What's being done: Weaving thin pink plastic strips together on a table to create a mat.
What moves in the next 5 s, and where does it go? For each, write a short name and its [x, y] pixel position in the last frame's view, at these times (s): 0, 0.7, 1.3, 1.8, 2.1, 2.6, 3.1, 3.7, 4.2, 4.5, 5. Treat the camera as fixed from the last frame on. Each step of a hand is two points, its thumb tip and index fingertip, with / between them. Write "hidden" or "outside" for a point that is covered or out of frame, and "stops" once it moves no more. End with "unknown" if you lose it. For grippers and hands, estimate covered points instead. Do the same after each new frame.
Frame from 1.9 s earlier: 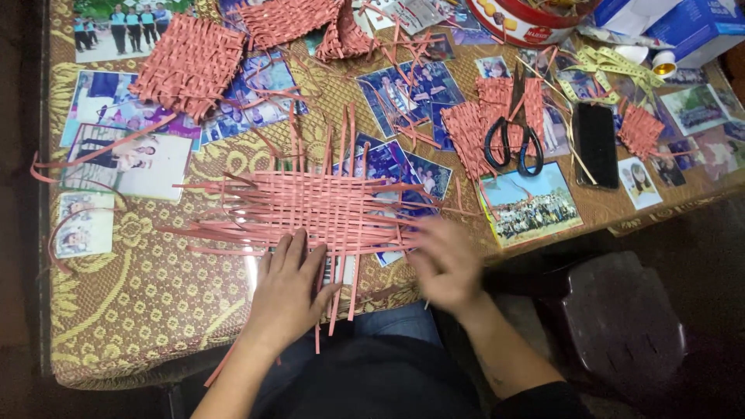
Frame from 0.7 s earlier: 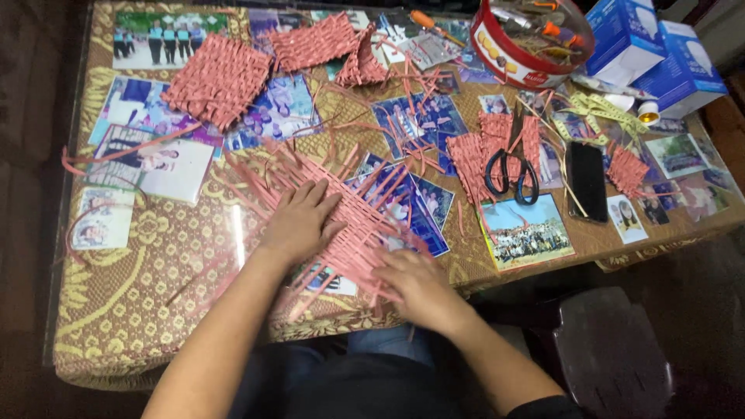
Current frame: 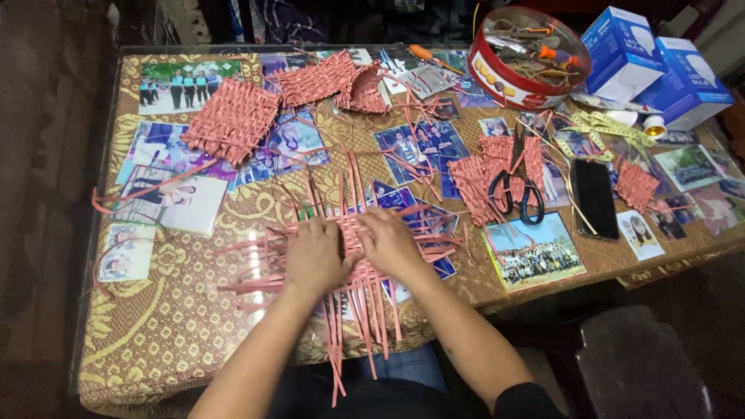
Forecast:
unfinished pink woven mat with loose ends: [346, 247] [331, 240] [335, 242] [349, 238] [347, 244] [344, 241] [344, 239] [338, 247] [341, 252] [345, 247] [338, 248]
thin pink plastic strip: [355, 152] [355, 152] [355, 152] [372, 155] [365, 166] [455, 170] [498, 181] [305, 222] [354, 196] [376, 170] [354, 186]
left hand: [358, 257]/[331, 231] [327, 218]/[316, 212] [331, 216]/[318, 213] [334, 217]/[321, 213] [331, 221]/[318, 217] [330, 218]/[315, 214] [329, 222]/[316, 215] [350, 200]/[338, 188] [346, 211]/[341, 198] [340, 204]/[339, 190] [332, 204]/[331, 197]
right hand: [359, 239]/[355, 224] [340, 213]/[340, 203] [346, 216]/[342, 204] [385, 152]/[378, 139] [375, 169]/[372, 167] [465, 165]/[466, 160] [501, 163]/[501, 157] [289, 224]/[284, 217] [347, 185]/[339, 179] [374, 170]/[369, 159] [360, 189]/[355, 179]

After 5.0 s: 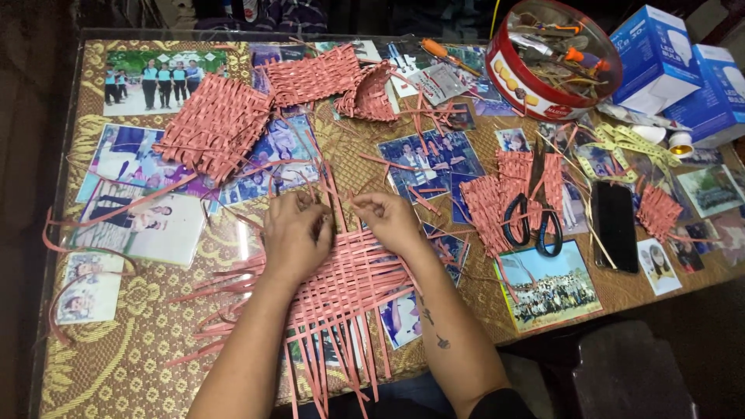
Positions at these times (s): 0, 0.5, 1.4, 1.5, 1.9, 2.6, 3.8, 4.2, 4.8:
left hand: [326, 229]/[325, 220] [349, 235]/[339, 224] [346, 227]/[340, 219] [350, 226]/[336, 218] [348, 223]/[338, 215] [346, 229]/[339, 226] [331, 234]/[325, 232] [335, 234]/[320, 212] [328, 214]/[327, 211]

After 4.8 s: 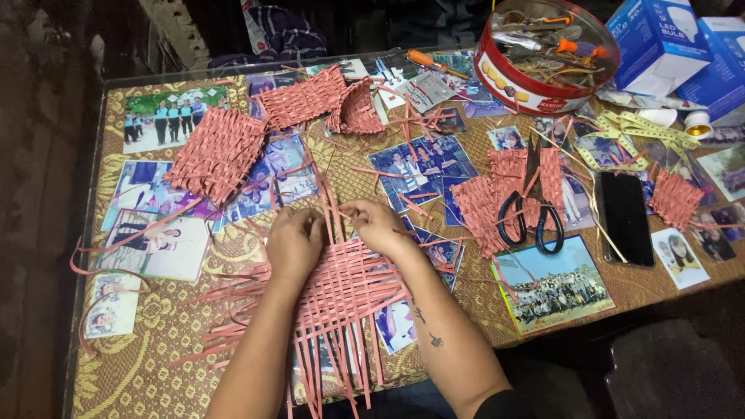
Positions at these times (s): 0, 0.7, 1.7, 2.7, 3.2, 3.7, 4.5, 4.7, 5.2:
thin pink plastic strip: [347, 214] [343, 231] [366, 189] [366, 199] [360, 209] [366, 207] [334, 219] stops
left hand: [319, 223]/[319, 220] [310, 217]/[311, 215] [319, 230]/[319, 208] [324, 226]/[324, 224] [340, 242]/[327, 225] [331, 237]/[330, 225] [303, 233]/[310, 222] [301, 226]/[300, 217] [307, 224]/[307, 219]
right hand: [355, 224]/[343, 215] [341, 236]/[339, 226] [383, 185]/[380, 178] [369, 206]/[364, 205] [369, 218]/[359, 214] [371, 209]/[363, 204] [344, 223]/[335, 218] [345, 221]/[336, 214] [344, 219]/[337, 210]

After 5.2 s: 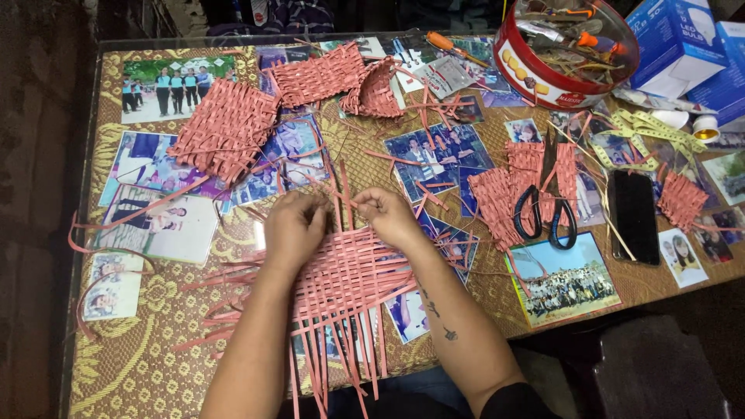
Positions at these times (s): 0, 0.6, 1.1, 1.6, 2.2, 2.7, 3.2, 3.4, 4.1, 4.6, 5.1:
thin pink plastic strip: [352, 204] [342, 213] [345, 210] [345, 213] [345, 214] [342, 216] [341, 213] [340, 214] [323, 215] [321, 213] [317, 212]
left hand: [323, 211]/[323, 206] [293, 215]/[293, 214] [327, 224]/[333, 222] [325, 213]/[328, 225] [306, 225]/[322, 212] [314, 228]/[307, 214] [307, 214]/[305, 216] [306, 214]/[305, 214] [317, 221]/[309, 218] [317, 223]/[315, 221] [309, 218]/[304, 197]
right hand: [361, 207]/[354, 198] [358, 220]/[349, 217] [365, 216]/[354, 215] [364, 217]/[352, 214] [365, 217]/[354, 215] [362, 220]/[353, 218] [361, 218]/[356, 207] [358, 197]/[357, 190] [320, 225]/[315, 211] stops

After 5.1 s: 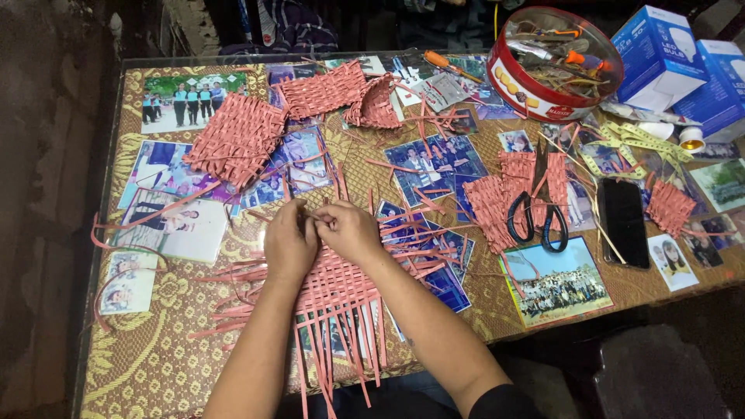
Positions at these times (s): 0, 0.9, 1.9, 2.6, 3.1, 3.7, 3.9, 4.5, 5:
thin pink plastic strip: [317, 218] [309, 220] [339, 219] [337, 224] [335, 227] [309, 228] stops
left hand: [310, 223]/[305, 203] [306, 219]/[293, 214] [301, 232]/[298, 239] [312, 228]/[302, 231] [306, 234]/[299, 231] [303, 233]/[298, 224] [303, 233]/[297, 221] [299, 225]/[291, 218] [282, 205]/[295, 235]
right hand: [320, 224]/[316, 215] [317, 227]/[312, 223] [376, 209]/[370, 205] [367, 222]/[364, 222] [372, 226]/[363, 216] [317, 230]/[310, 224] [316, 233]/[310, 229] stops

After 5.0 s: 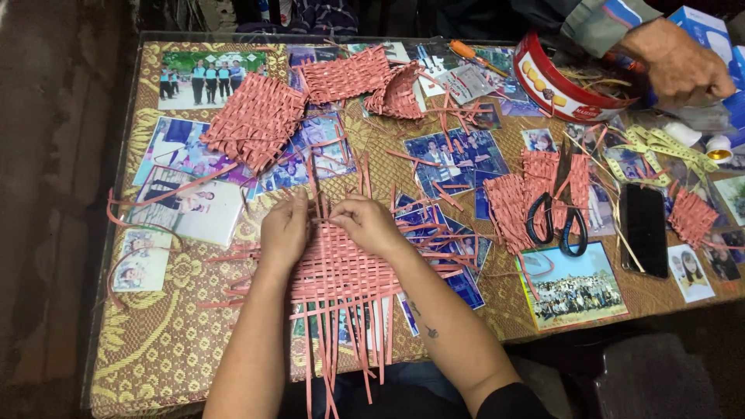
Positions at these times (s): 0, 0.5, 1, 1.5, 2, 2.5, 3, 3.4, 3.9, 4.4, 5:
left hand: [303, 189]/[312, 219] [311, 215]/[316, 218] [299, 194]/[307, 207] [299, 218]/[299, 210] [304, 207]/[307, 207] [302, 211]/[302, 215] [303, 218]/[302, 222] [302, 224]/[301, 224] [302, 226]/[301, 227] [300, 229]/[298, 231] [304, 225]/[301, 224]
right hand: [334, 221]/[330, 219] [334, 219]/[331, 218] [335, 214]/[333, 213] [337, 218]/[333, 215] [337, 215]/[332, 213] [335, 216]/[332, 215] [336, 216]/[333, 215] [346, 216]/[344, 211] stops

